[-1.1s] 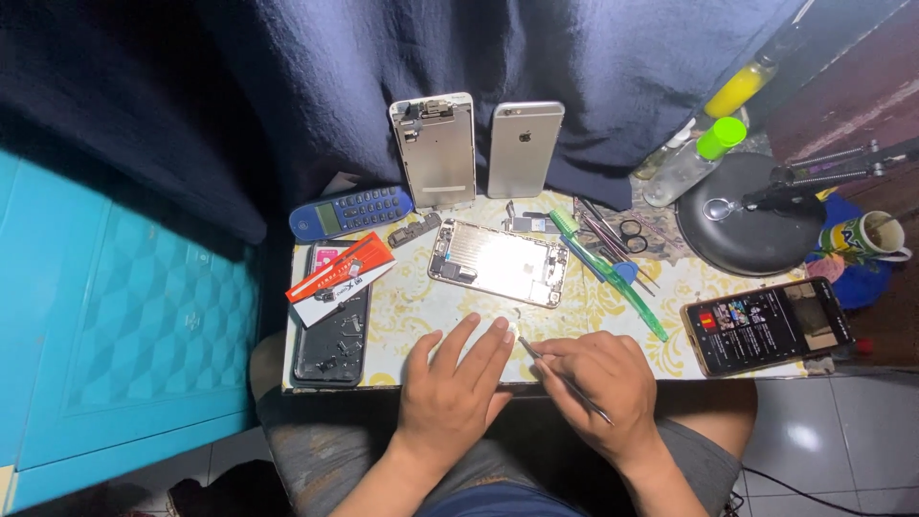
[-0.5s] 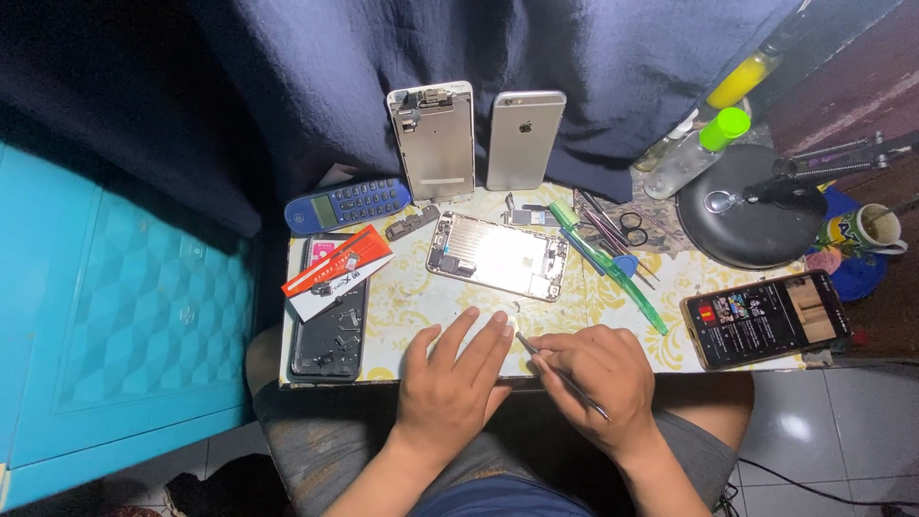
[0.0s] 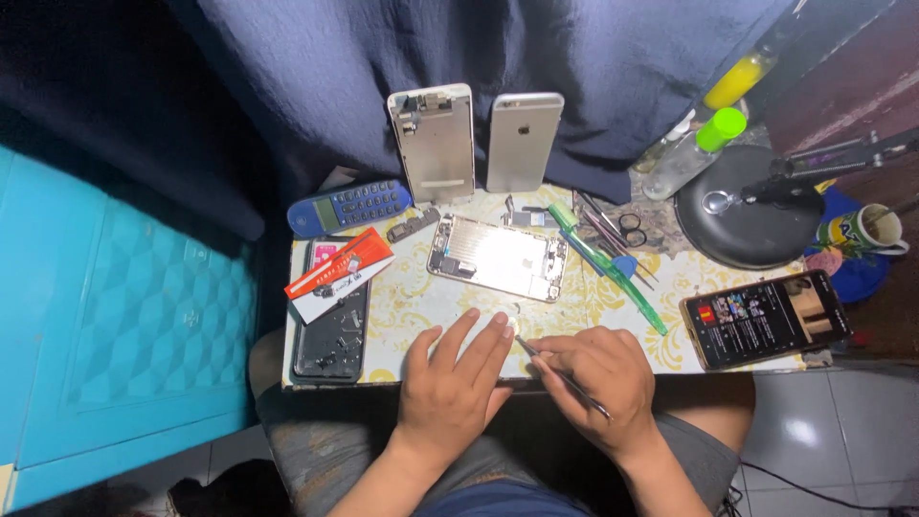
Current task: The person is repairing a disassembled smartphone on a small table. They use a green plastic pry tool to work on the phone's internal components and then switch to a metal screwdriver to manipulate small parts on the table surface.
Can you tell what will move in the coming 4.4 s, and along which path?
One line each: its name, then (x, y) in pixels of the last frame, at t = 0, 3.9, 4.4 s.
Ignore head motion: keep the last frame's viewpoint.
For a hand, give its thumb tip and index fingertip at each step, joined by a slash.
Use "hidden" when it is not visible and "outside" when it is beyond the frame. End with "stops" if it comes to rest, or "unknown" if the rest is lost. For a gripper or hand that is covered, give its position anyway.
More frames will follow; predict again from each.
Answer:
right hand: (538, 360)/(549, 368) (548, 356)/(548, 349) (548, 351)/(550, 346)

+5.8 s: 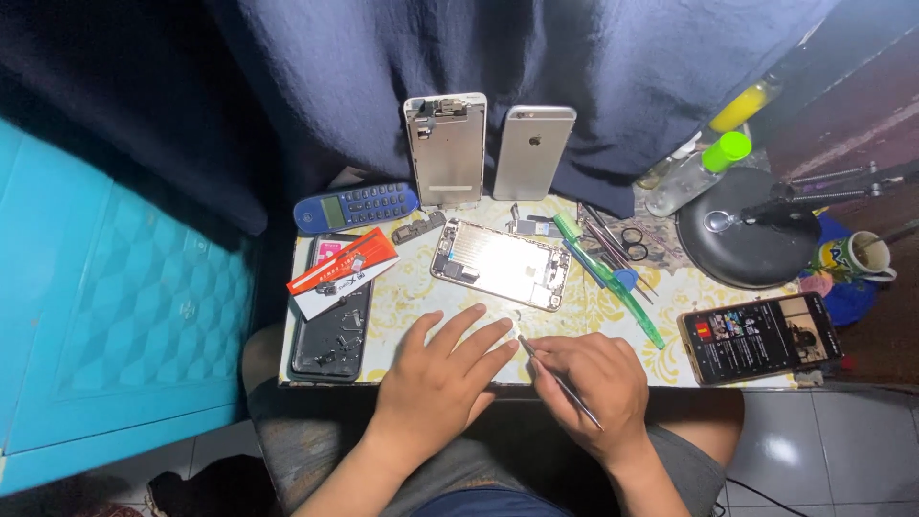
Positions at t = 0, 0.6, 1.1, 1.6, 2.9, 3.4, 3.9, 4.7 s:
thin metal hand tool: (560, 382) (561, 374) (560, 373) (561, 373) (556, 369) stops

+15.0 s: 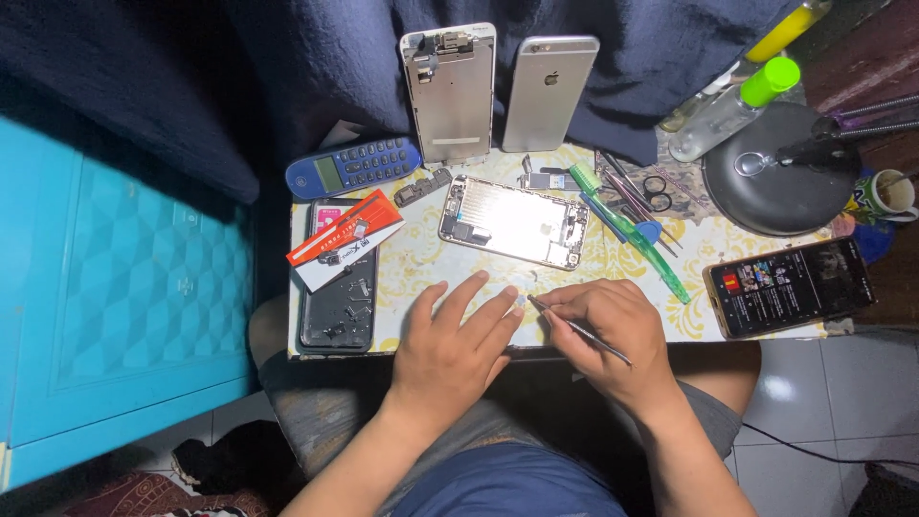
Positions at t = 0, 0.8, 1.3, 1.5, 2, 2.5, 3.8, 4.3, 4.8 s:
thin metal hand tool: (579, 330) (639, 362) (626, 437) (614, 456) (619, 373) (585, 338) (585, 343) (586, 341) (580, 332)
left hand: (502, 353)/(517, 313) (538, 362)/(520, 313) (550, 409)/(553, 408) (546, 409)/(543, 411) (568, 378)/(537, 321) (552, 367)/(537, 309) (550, 369)/(532, 315) (545, 363)/(531, 314) (539, 358)/(532, 312)
right hand: (546, 316)/(556, 321) (602, 348)/(613, 361) (583, 424)/(592, 426) (574, 437)/(581, 432) (591, 356)/(598, 355) (556, 323)/(565, 328) (559, 329)/(565, 335) (556, 331)/(564, 334) (556, 320)/(560, 323)

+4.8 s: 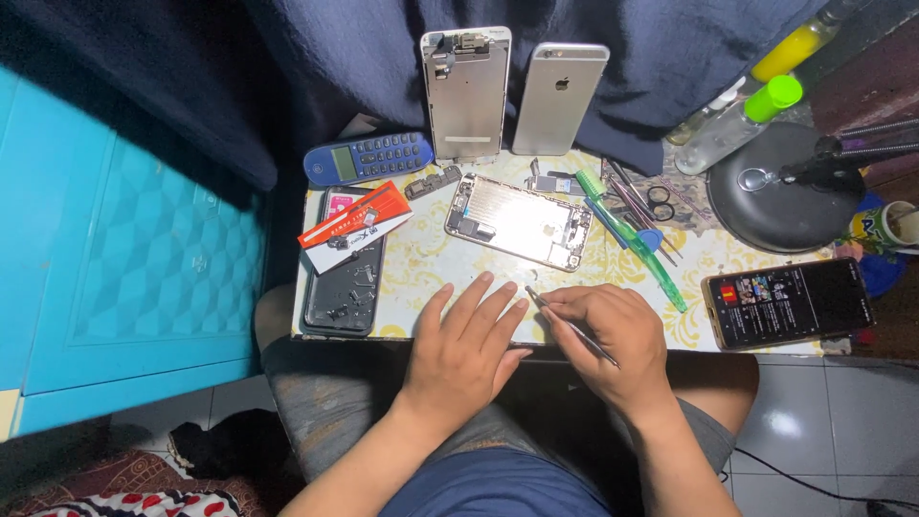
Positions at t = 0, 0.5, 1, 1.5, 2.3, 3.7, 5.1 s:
left hand: (531, 350)/(526, 305) (513, 347)/(526, 306) (506, 353)/(525, 304) (504, 351)/(526, 303) (505, 352)/(527, 304) (517, 344)/(526, 303) (536, 344)/(524, 307)

